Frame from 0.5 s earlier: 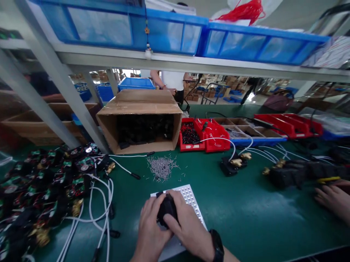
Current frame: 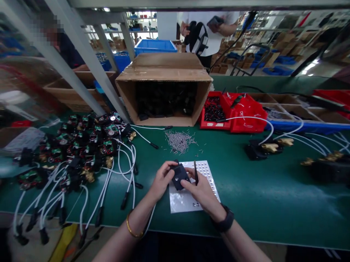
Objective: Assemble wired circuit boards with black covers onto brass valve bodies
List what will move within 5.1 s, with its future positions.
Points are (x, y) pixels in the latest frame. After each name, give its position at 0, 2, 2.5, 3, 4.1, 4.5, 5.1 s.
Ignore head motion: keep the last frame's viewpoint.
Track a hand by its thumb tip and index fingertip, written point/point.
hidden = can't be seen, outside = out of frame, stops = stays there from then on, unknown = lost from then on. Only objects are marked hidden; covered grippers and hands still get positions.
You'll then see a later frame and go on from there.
black tweezers: (196, 173) hidden hidden (222, 166) (209, 169) (203, 171) (199, 162)

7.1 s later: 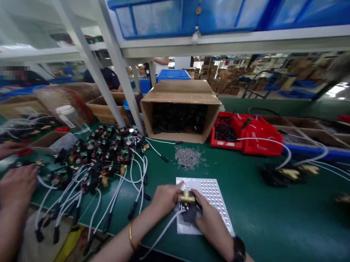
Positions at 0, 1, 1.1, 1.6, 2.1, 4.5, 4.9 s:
black valve assembly with brass fitting and white cable: (188, 205) (186, 205) (186, 205) (187, 205) (187, 203) (244, 175) (244, 175)
black tweezers: (197, 204) (218, 198) (220, 209) (210, 214) (204, 220) hidden (209, 193)
left hand: (178, 194)/(182, 183) (175, 209)/(172, 203) (174, 209)/(172, 205) (182, 218)/(184, 220) (183, 214)/(182, 219) (152, 174)/(136, 169) (136, 175)/(142, 173)
right hand: (203, 220)/(194, 191) (208, 200)/(207, 199) (204, 210)/(204, 210) (200, 212)/(199, 214) (201, 216)/(195, 214) unknown

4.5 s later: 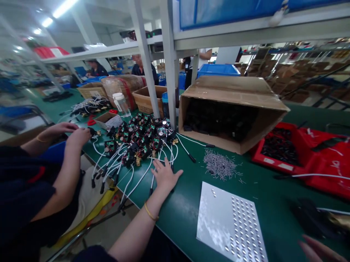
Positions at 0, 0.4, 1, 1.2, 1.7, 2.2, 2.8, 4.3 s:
black valve assembly with brass fitting and white cable: hidden hidden hidden hidden (175, 150) (175, 150) (182, 167) (188, 192)
black tweezers: hidden (242, 215) (195, 198) (182, 193) (153, 183) (137, 177) hidden hidden
bunch of wired circuit board valve assemblies: (153, 140) (153, 140) (153, 140) (151, 147) (157, 152) (164, 150) stops
left hand: (177, 170)/(164, 160) (163, 167)/(168, 166) (135, 166)/(119, 161) (138, 159)/(121, 155) (144, 155)/(136, 148) (153, 145)/(153, 135) (147, 134)/(151, 137) (192, 209)/(187, 178)

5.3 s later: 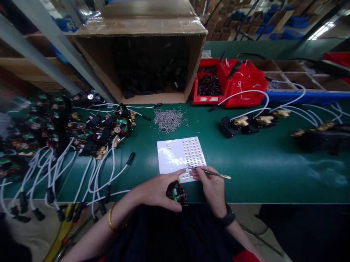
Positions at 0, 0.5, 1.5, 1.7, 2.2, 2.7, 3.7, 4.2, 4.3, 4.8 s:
black valve assembly with brass fitting and white cable: (177, 193) (178, 190) (161, 160) (161, 160) (161, 160) (162, 160) (161, 159) (161, 158) stops
black tweezers: (211, 172) (211, 169) (189, 158) (188, 158) (189, 158) (188, 158) (221, 140) hidden hidden hidden
left hand: (180, 211)/(189, 170) (183, 206)/(191, 170) (171, 172)/(158, 151) (171, 172)/(158, 151) stops
right hand: (198, 167)/(198, 168) (198, 168)/(197, 170) (179, 158)/(181, 158) (179, 158)/(180, 158) (177, 159)/(180, 158) (177, 158)/(179, 158) (197, 133)/(191, 127) (150, 88)/(156, 84) (153, 88)/(157, 85) (211, 147)/(202, 146)

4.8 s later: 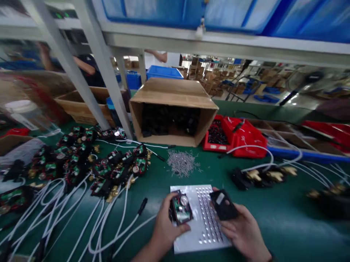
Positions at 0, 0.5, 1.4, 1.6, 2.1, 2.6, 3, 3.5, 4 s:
black valve assembly with brass fitting and white cable: (181, 208) (191, 221) (188, 220) (182, 216) (176, 215) (180, 214) (181, 206) (185, 220) (185, 220)
black tweezers: hidden (205, 204) hidden hidden (192, 209) (194, 209) (203, 206) (213, 202) (214, 174)
black plastic cover: (223, 205) (200, 213) (191, 215) (185, 211) (178, 212) (181, 210) (181, 211) (181, 219) hidden
left hand: (189, 229)/(177, 196) (199, 236)/(191, 204) (201, 235)/(189, 199) (191, 228)/(184, 199) (153, 198)/(154, 185) (175, 222)/(170, 195) (154, 193)/(160, 181) (173, 170)/(171, 172) (155, 223)/(149, 225)
right hand: (232, 203)/(222, 201) (202, 212)/(196, 198) (193, 217)/(189, 197) (186, 222)/(184, 193) (178, 225)/(182, 198) (181, 222)/(181, 207) (194, 213)/(183, 201) (214, 201)/(204, 191) (214, 178)/(214, 178)

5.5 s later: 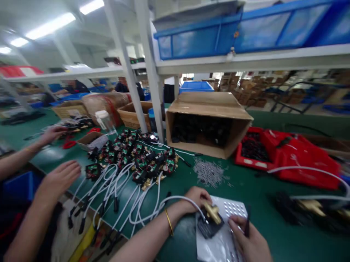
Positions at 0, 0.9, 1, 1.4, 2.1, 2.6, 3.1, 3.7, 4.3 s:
black valve assembly with brass fitting and white cable: (210, 220) (211, 224) (211, 225) (212, 228) (213, 230) (212, 227) (211, 225) (212, 224) (214, 231)
black tweezers: hidden (230, 228) (237, 223) (233, 178) outside outside (227, 258) outside (221, 225)
black plastic cover: (209, 228) (211, 232) (210, 233) (212, 236) (213, 239) (211, 236) (211, 234) (212, 233) (216, 240)
left hand: (212, 206)/(211, 204) (209, 203)/(211, 208) (210, 205)/(211, 210) (209, 208)/(212, 214) (200, 182)/(199, 182) (195, 214)/(196, 214) (201, 232)/(204, 235) (201, 228)/(203, 229) (161, 201)/(163, 204)

